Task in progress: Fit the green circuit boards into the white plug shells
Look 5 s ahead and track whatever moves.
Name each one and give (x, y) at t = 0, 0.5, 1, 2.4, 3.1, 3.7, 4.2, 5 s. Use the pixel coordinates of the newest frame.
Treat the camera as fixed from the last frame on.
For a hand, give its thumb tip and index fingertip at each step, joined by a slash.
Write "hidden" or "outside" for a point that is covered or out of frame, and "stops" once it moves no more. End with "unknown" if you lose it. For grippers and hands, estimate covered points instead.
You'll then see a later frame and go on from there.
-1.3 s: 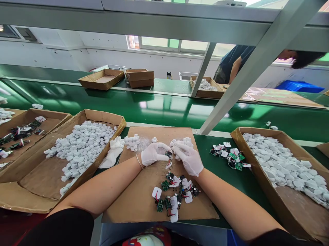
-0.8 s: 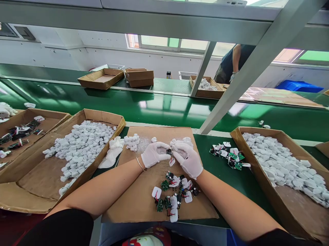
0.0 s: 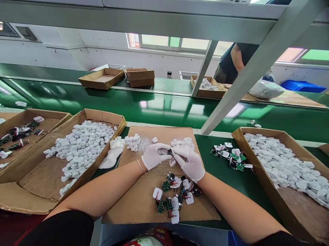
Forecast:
green circuit board with wired white tab: (170, 152) (172, 158) stops
left hand: (172, 158)/(171, 150) (175, 164)/(174, 155) (175, 167)/(179, 149) (175, 168)/(181, 155) (177, 167)/(181, 156) (178, 167)/(180, 159) (178, 164)/(179, 159) (179, 164)/(180, 157)
right hand: (175, 155)/(171, 153) (175, 155)/(174, 160) (170, 157)/(171, 160) (174, 161)/(171, 164) (172, 162)/(176, 165) (173, 162)/(172, 162) (173, 163)/(172, 161) (172, 163)/(176, 163)

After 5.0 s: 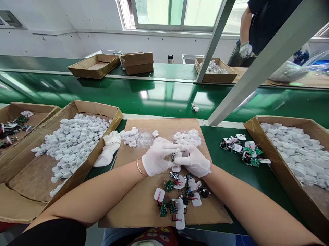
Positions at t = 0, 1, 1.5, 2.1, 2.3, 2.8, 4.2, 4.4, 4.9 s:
white plug shell: hidden (175, 160) (176, 160) (177, 158) (177, 158) (176, 155) (176, 154) (176, 155) hidden
left hand: (183, 162)/(184, 154) (181, 174)/(186, 153) (183, 171)/(187, 154) (183, 163)/(186, 151) (183, 162)/(185, 152) (181, 160)/(178, 149) (181, 163)/(181, 149) (181, 164)/(181, 150) (178, 156)/(179, 149)
right hand: (175, 162)/(180, 161) (179, 162)/(176, 164) (176, 160)/(175, 163) (173, 165)/(173, 160) (173, 161)/(170, 159) (175, 161)/(181, 162) (181, 153)/(179, 161) (177, 156)/(178, 161) (176, 156)/(177, 160)

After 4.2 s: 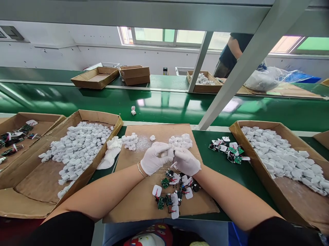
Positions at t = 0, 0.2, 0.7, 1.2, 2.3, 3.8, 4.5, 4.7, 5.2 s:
left hand: (175, 160)/(175, 150) (175, 161)/(175, 150) (172, 155)/(173, 150) (173, 158)/(179, 152) (171, 158)/(174, 144) (173, 164)/(174, 146) (173, 160)/(174, 158) (173, 161)/(177, 159) (171, 160)/(176, 155)
right hand: (174, 152)/(174, 160) (171, 155)/(172, 159) (171, 155)/(172, 159) (172, 157)/(169, 158) (171, 155)/(172, 158) (170, 156)/(168, 159) (171, 157)/(170, 163) (168, 158)/(167, 161) (166, 161)/(176, 163)

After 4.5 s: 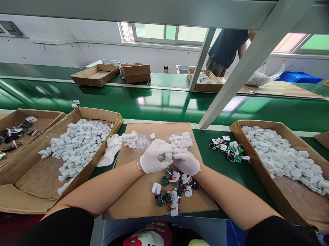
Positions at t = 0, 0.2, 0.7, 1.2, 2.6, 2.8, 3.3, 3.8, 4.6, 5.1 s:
green circuit board with wired white tab: (169, 157) (170, 156) (174, 155) (171, 155) (171, 151) (169, 150) (166, 154) (168, 151) (168, 152) (168, 156)
white plug shell: (169, 156) (169, 156) (170, 155) (171, 154) (171, 150) (169, 149) (167, 153) (168, 149) (167, 150) hidden
left hand: (172, 158)/(174, 156) (173, 159)/(176, 158) (171, 159)/(176, 154) (178, 161)/(172, 159) (174, 155)/(175, 143) (173, 155)/(172, 141) (173, 156)/(176, 147) (172, 154)/(172, 149) (169, 154)/(173, 148) (172, 156)/(176, 148)
right hand: (171, 155)/(170, 161) (168, 156)/(167, 159) (166, 159)/(176, 161) (173, 149)/(170, 159) (170, 148)/(172, 155) (170, 148)/(171, 153) (168, 154)/(165, 155) (171, 152)/(171, 156) (171, 151)/(171, 156) (168, 153)/(166, 155)

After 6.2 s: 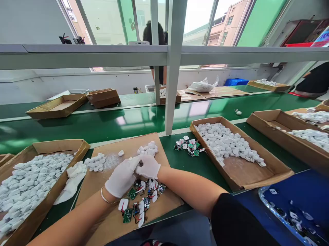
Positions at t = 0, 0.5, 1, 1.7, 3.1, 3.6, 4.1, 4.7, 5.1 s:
white plug shell: (121, 153) (121, 153) (121, 153) hidden (133, 163) (131, 163) (129, 157) (129, 159) (130, 161)
left hand: (133, 169)/(144, 160) (125, 142)/(125, 139) unknown
right hand: (135, 168)/(134, 167) (144, 154)/(148, 141) (138, 164)/(136, 157) (138, 167)/(127, 164) (134, 165)/(133, 160) (135, 165)/(132, 160) (139, 160)/(135, 157) (136, 165)/(136, 164) (136, 166)/(135, 165)

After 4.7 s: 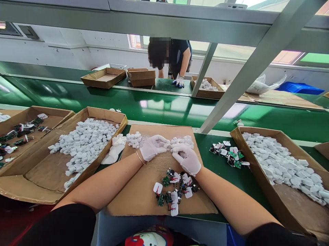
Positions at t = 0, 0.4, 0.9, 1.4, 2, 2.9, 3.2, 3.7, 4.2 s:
white plug shell: (169, 146) (170, 148) (167, 147) (163, 143) (162, 145) (162, 145) (162, 145) (162, 145) hidden
green circuit board with wired white tab: (170, 173) (170, 173) (170, 173) (170, 173) (169, 170) (164, 144) (167, 144) (167, 161) (168, 159)
left hand: (168, 151)/(166, 143) (168, 153)/(169, 148) (167, 153)/(167, 144) (162, 145)/(165, 139) (170, 176)/(178, 175) (166, 149)/(168, 140) (168, 149)/(168, 141) (167, 164)/(171, 157) (166, 164)/(170, 157)
right hand: (174, 153)/(174, 152) (173, 155)/(173, 153) (175, 151)/(178, 143) (183, 144)/(183, 140) (182, 145)/(182, 139) (179, 149)/(180, 144) (175, 153)/(176, 154) (179, 148)/(181, 141) (177, 149)/(177, 140)

